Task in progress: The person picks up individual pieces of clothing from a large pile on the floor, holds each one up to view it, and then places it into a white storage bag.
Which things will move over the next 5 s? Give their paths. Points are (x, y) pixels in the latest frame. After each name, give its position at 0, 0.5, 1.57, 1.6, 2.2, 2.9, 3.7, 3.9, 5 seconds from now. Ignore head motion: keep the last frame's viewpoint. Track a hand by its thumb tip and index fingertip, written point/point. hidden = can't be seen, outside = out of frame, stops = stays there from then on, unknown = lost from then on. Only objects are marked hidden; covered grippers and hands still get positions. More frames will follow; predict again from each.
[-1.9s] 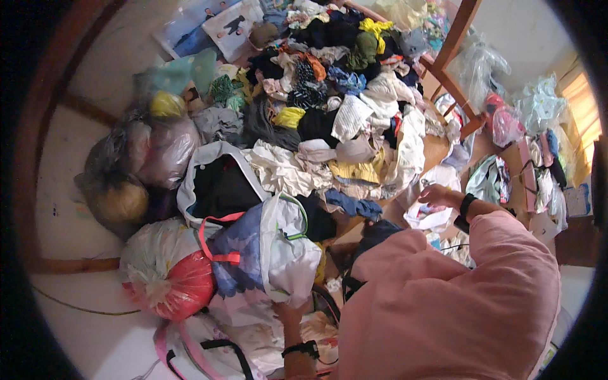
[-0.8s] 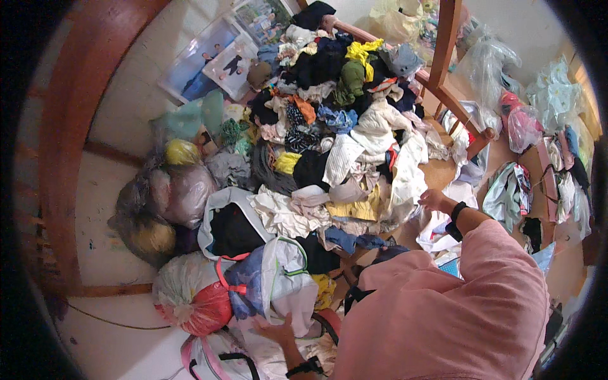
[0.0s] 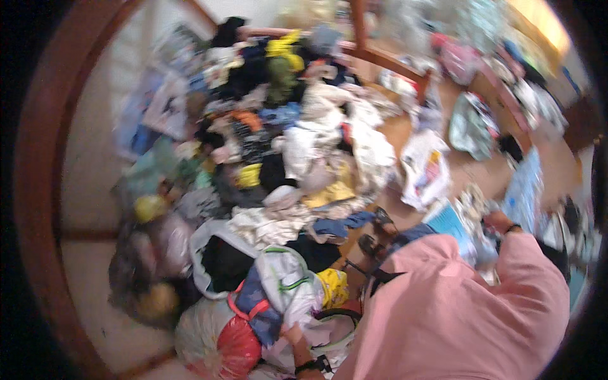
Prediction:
white and blue storage bag with green trim: (283, 296) (258, 295) (454, 97) (455, 93) (452, 36) (408, 6) (374, 22) (358, 31) (339, 39)
left hand: (295, 322)/(283, 325) (254, 296)/(238, 294) (474, 38)/(448, 21) (475, 35)/(450, 17) (445, 2)/outside outside (385, 18)/(382, 17) (377, 30)/(373, 33) (355, 33)/(355, 32)
right hand: (487, 226)/(491, 226) (489, 246)/(489, 249) (536, 171)/(535, 173) (536, 166)/(534, 168) (525, 120)/(526, 122) (456, 9)/(456, 9) outside outside (199, 13)/(198, 16)

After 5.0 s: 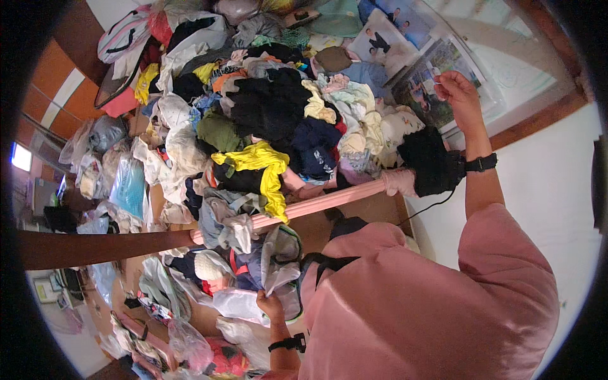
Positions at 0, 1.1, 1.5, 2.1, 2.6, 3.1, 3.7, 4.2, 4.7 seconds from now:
white and blue storage bag with green trim: (274, 264) (299, 281) (282, 281) stops
white floral garment: (404, 123) (404, 123) (404, 123) (404, 123) (394, 119) (393, 111) (377, 150) (329, 245) (328, 236)
left hand: (270, 290)/(272, 292) (302, 319)/(299, 321) (291, 334)/(290, 335) (303, 332)/(305, 336) (316, 328)/(316, 330) (318, 334)/(315, 336) (367, 267)/(329, 234) (366, 262)/(337, 240) (351, 252)/(327, 232)
right hand: (444, 79)/(440, 76) (404, 113)/(403, 113) (396, 155)/(396, 154) (395, 131)/(398, 140) (391, 119)/(387, 132) (395, 113)/(384, 120) (383, 163)/(362, 161) (351, 219)/(329, 217) (359, 221)/(337, 211)

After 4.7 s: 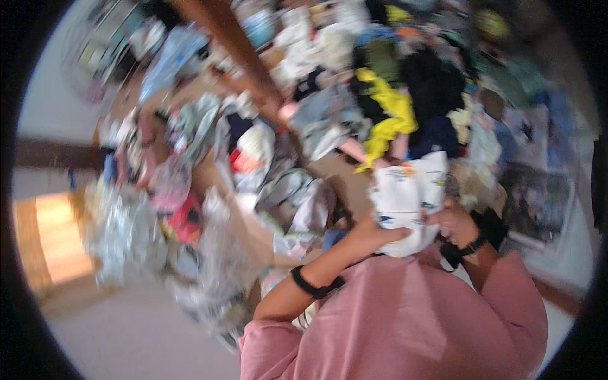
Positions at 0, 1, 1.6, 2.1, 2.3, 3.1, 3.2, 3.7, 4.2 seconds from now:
white and blue storage bag with green trim: (295, 209) (295, 209) (295, 209) (289, 212) (291, 209) (300, 218) (297, 217) (303, 220) (293, 215)
white floral garment: (409, 204) (496, 193) (489, 189) hidden hidden hidden hidden hidden hidden
left hand: (407, 234)/(403, 203) (276, 220)/(277, 220) (275, 263)/(276, 262) (292, 231)/(282, 244) (272, 224)/(263, 243) (306, 257)/(294, 239) (311, 249)/(297, 228) (325, 255)/(328, 253) (305, 251)/(299, 241)
right hand: (426, 222)/(417, 198) (498, 194)/(493, 189) (482, 190)/(476, 191) (469, 191)/(470, 189) (394, 216)/(393, 211) (322, 219)/(321, 218) (313, 220)/(305, 217) (312, 224)/(311, 221) (310, 224)/(314, 220)

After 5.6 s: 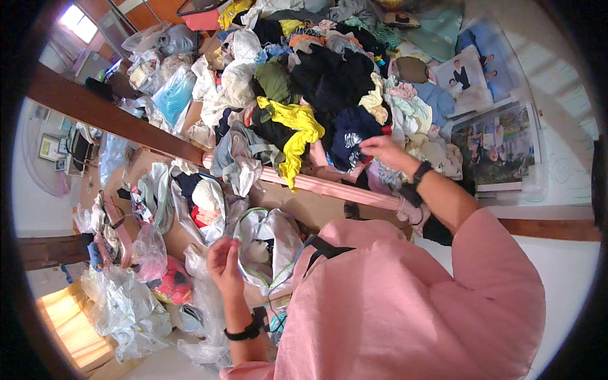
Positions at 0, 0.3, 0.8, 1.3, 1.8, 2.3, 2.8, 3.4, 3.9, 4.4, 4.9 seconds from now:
navy garment with white print: (353, 136) (409, 101) (408, 48) (260, 40) (193, 47) (133, 154) (94, 218) (106, 197) (133, 248) (246, 262) (396, 280)
left hand: (230, 253)/(224, 245) (165, 277)/(155, 259) (260, 105)/(243, 51) (108, 70)/(105, 69) unknown
right hand: (365, 152)/(363, 148) (446, 78)/(433, 57) unknown

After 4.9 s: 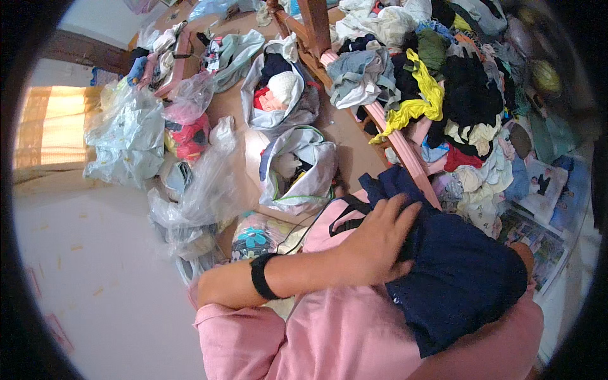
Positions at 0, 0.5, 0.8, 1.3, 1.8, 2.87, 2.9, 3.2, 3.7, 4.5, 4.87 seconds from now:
navy garment with white print: (451, 271) (415, 205) (392, 226) (374, 172) (320, 170) (295, 168) stops
cream garment: hidden hidden hidden hidden hidden hidden hidden hidden (466, 196) (479, 203) (530, 217)
left hand: (409, 256)/(419, 222) (404, 234)/(391, 226) (368, 238)/(354, 215) (362, 194)/(343, 155) (311, 174)/(316, 171) (325, 193)/(317, 198) (324, 195)/(317, 198) (300, 180)/(297, 179) (287, 167)/(289, 166) (313, 140)/(313, 138) (381, 124)/(384, 112)
right hand: (457, 284)/(439, 212) (423, 195)/(415, 172) (390, 202)/(386, 200) (380, 163)/(373, 150) (396, 151)/(402, 127) (421, 168)/(430, 157) (417, 167)/(425, 154) (394, 156)/(405, 138) (472, 195)/(477, 196) (494, 229)/(492, 218) (565, 245)/(568, 227)

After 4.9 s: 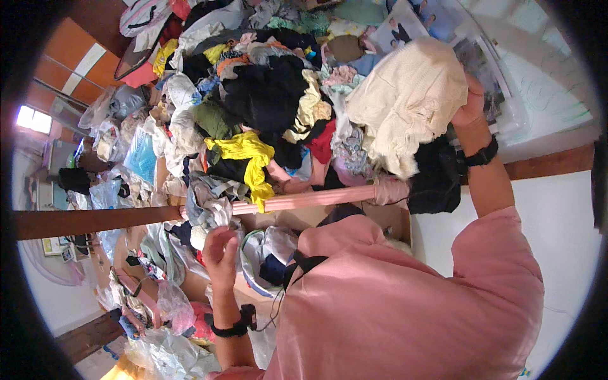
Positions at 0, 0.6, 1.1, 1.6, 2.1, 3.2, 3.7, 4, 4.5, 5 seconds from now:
cream garment: (409, 100) (217, 91) (129, 153) (166, 143) (199, 95) (150, 234) (119, 157) (100, 201) (232, 251) (205, 333)
left hand: (235, 240)/(228, 231) (95, 119)/(105, 109) (40, 175)/(53, 166) (178, 197)/(157, 170) (99, 168)/(108, 149) (134, 217)/(107, 206) (60, 268)/(58, 259) (41, 274)/(44, 265) (228, 297)/(215, 283) (198, 342)/(194, 338)
right hand: (463, 69)/(442, 56) outside outside unknown

